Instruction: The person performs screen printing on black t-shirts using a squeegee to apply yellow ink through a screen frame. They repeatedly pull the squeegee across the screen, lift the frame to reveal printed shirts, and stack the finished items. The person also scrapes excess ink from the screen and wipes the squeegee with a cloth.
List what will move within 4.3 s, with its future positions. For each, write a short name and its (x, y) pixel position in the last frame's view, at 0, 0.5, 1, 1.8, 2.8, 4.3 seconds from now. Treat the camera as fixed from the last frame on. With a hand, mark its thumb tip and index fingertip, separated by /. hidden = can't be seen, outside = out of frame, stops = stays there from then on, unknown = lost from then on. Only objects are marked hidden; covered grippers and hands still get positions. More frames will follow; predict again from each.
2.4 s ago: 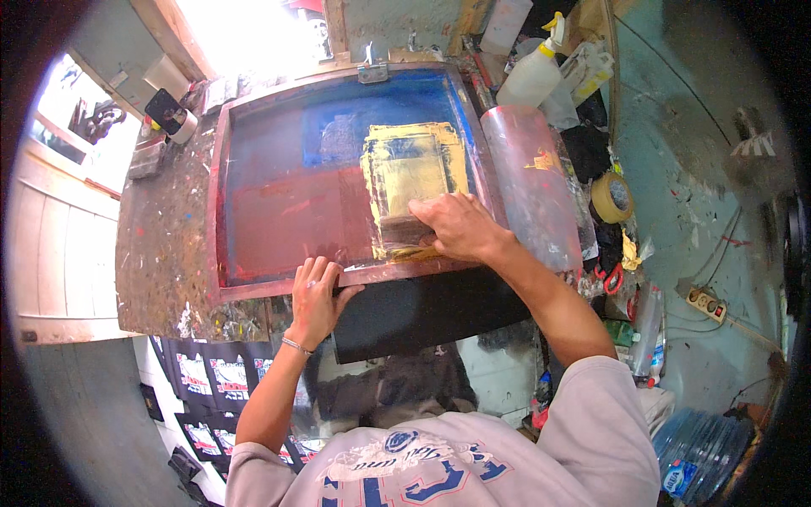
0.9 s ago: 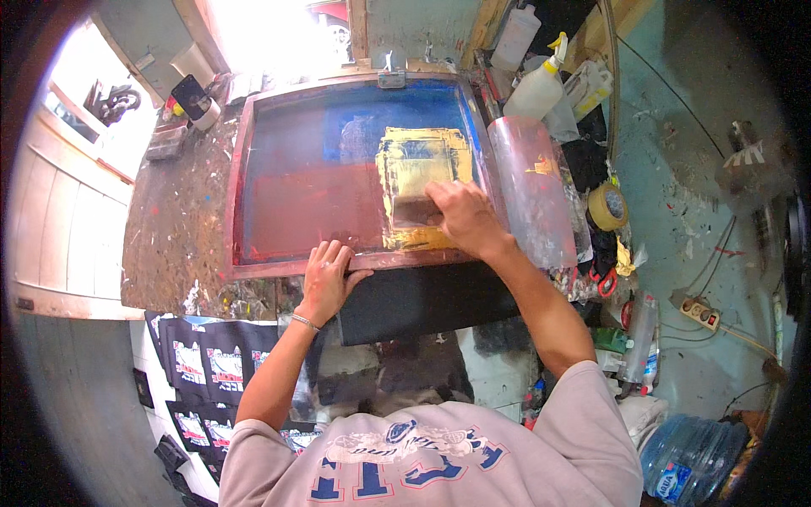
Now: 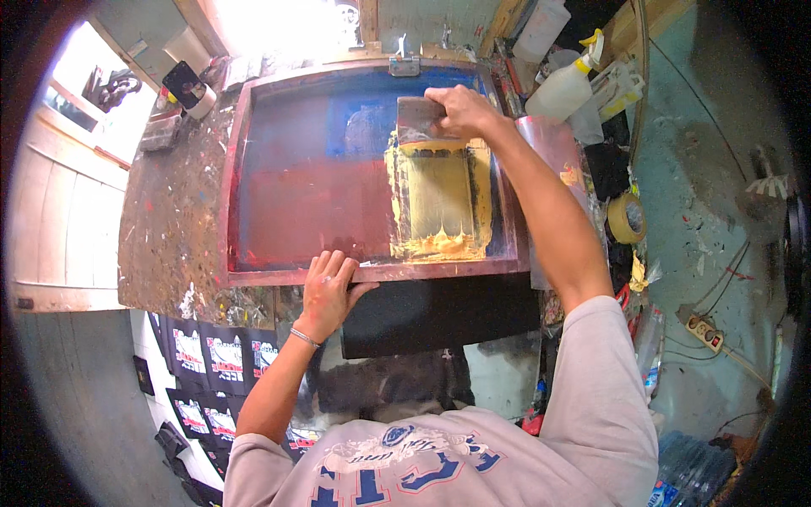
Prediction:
wooden squeegee: (427, 122) (424, 176) (428, 253) (430, 257) (464, 178) hidden
red wooden screen printing frame: (370, 170) (370, 170) (370, 170) (372, 169) (375, 145) (330, 32)
left hand: (374, 284)/(353, 271) (372, 283)/(353, 268) (374, 280)/(353, 267) (373, 278)/(351, 263) (355, 234)/(326, 212) (411, 296)/(402, 249)
right hand: (439, 124)/(429, 106) (440, 183)/(430, 159) (448, 253)/(447, 245) (449, 273)/(450, 253) (431, 196)/(493, 167) outside

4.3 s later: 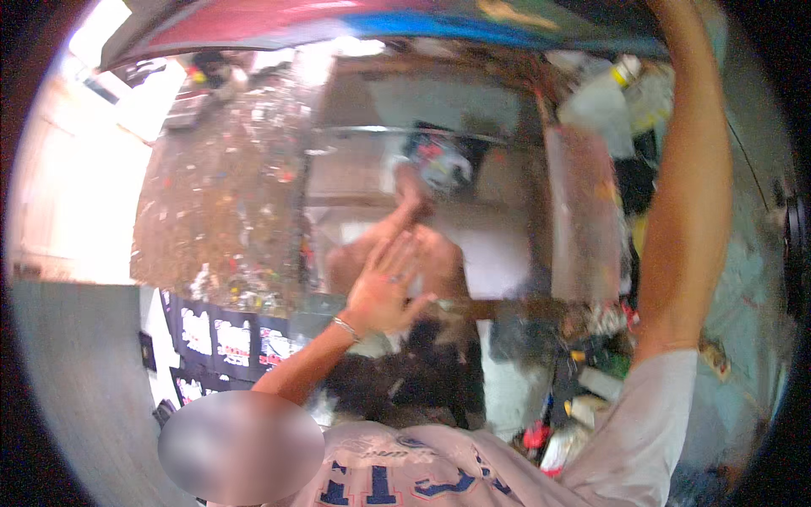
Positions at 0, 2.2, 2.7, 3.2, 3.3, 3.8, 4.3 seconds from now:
wooden squeegee: hidden hidden hidden hidden hidden (469, 261) (459, 210)
red wooden screen printing frame: (380, 19) (425, 17) outside outside outside (413, 156) (405, 160)
curled pinkish translucent plastic sheet: (584, 213) (533, 203) (565, 215) (599, 218) stops
left hand: (433, 297)/(430, 249) (538, 265)/(516, 215) (536, 243)/(524, 211) (487, 178)/(450, 111) (417, 92)/outside (361, 277)/(353, 255) (376, 281)/(357, 255)

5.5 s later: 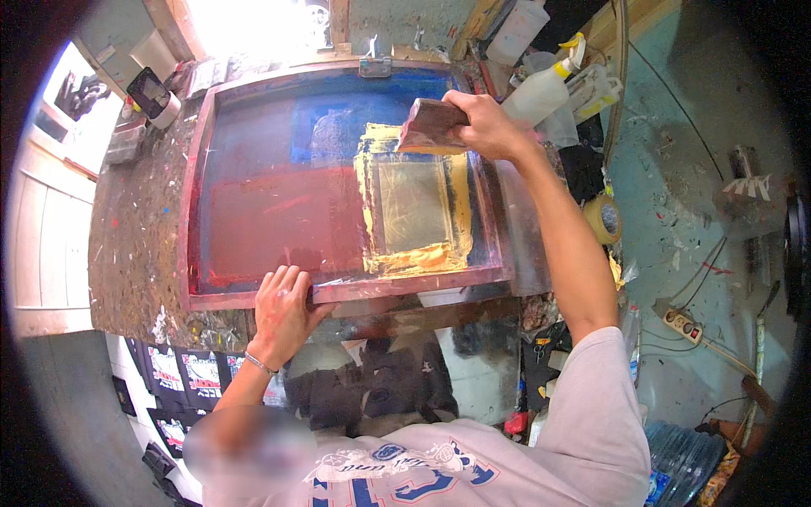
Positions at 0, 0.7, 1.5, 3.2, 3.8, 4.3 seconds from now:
wooden squeegee: (433, 127) (439, 211) (409, 225) (404, 243) stops
right hand: (450, 132)/(444, 111) (456, 209)/(443, 189) (419, 228)/(414, 207) (389, 248)/(414, 221) (389, 242)/(410, 219) (389, 242)/(407, 219)

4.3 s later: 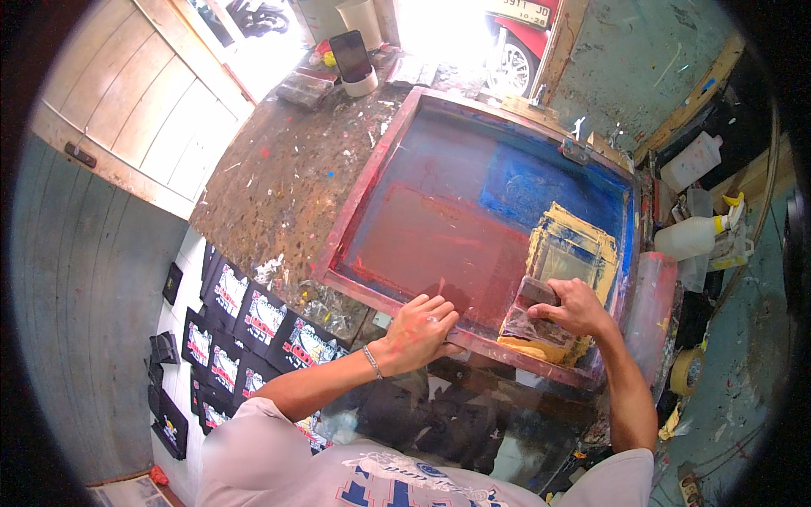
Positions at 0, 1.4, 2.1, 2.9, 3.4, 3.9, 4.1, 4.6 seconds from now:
wooden squeegee: (536, 317) (572, 290) (621, 317) (574, 297) (560, 314) (547, 323) (550, 328) (572, 287)
left hand: (456, 353)/(447, 328) (456, 346)/(449, 313) (446, 360)/(451, 330) (442, 356)/(448, 334) (444, 354)/(449, 333) (444, 355)/(449, 333) (445, 352)/(449, 332) (477, 361)/(481, 311)
right hand: (527, 315)/(546, 300) (587, 272)/(566, 268) (634, 304)/(622, 295) (570, 310)/(583, 287) (553, 320)/(564, 296) (536, 327)/(549, 304) (541, 319)/(540, 303) (592, 295)/(574, 278)

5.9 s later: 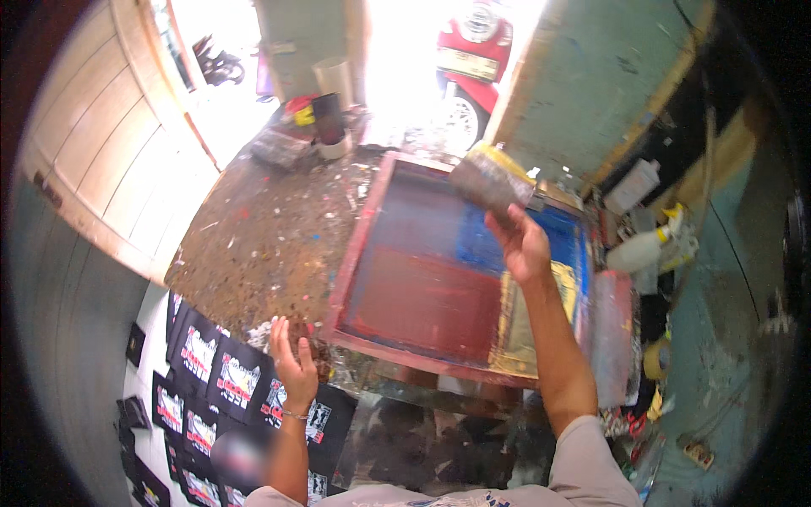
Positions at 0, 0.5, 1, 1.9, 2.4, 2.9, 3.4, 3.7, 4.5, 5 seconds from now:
wooden squeegee: (493, 181) (400, 116) (383, 128) stops
left hand: (308, 338)/(290, 319) (318, 342)/(290, 326) (321, 343)/(289, 328) (319, 343)/(291, 327) (296, 334)/(279, 313) (467, 237)/(477, 217) (498, 229)/(502, 229) (495, 231)/(497, 229) (506, 233)/(506, 233) (503, 237)/(507, 237)
right hand: (508, 208)/(502, 200) (415, 118)/(421, 114) (388, 133)/(403, 143) (411, 134)/(426, 146) (568, 255)/(575, 258) (580, 263)/(580, 254) (583, 251)/(579, 245) (573, 242)/(574, 238) (578, 259)/(580, 257) (569, 267)/(569, 266)

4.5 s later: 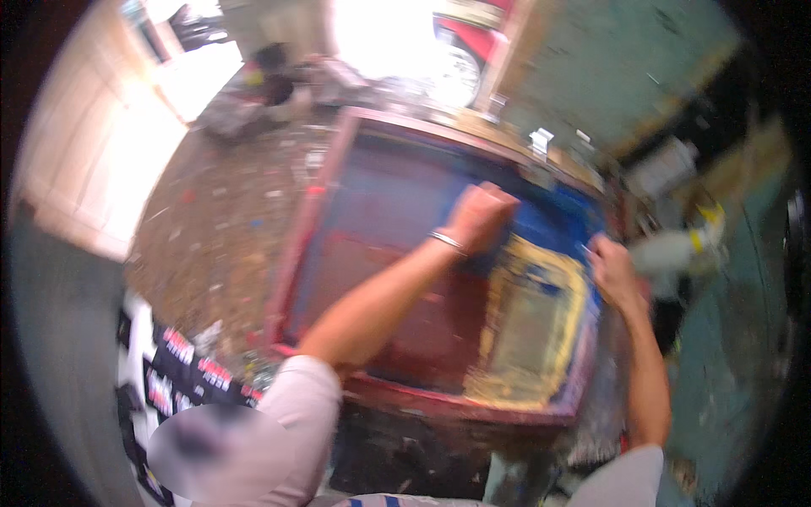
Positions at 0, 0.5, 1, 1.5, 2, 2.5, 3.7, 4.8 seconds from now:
yellow-inked clear tape mask: (530, 323) (520, 325) (520, 326) (520, 323) (517, 323) (513, 324) (523, 325) (509, 327)
left hand: (501, 212)/(500, 213) (496, 218)/(502, 217) (495, 218)/(499, 219) (493, 218)/(501, 218) (488, 225)/(502, 220) (482, 249)/(483, 242) (495, 323)/(494, 317) (474, 347)/(474, 343)
right hand: (589, 252)/(592, 250) (578, 262)/(578, 260) (567, 297)/(566, 294) (547, 326)/(547, 322) (539, 335)/(539, 332) (548, 328)/(550, 327) (581, 322)/(588, 312) (544, 367)/(547, 365)

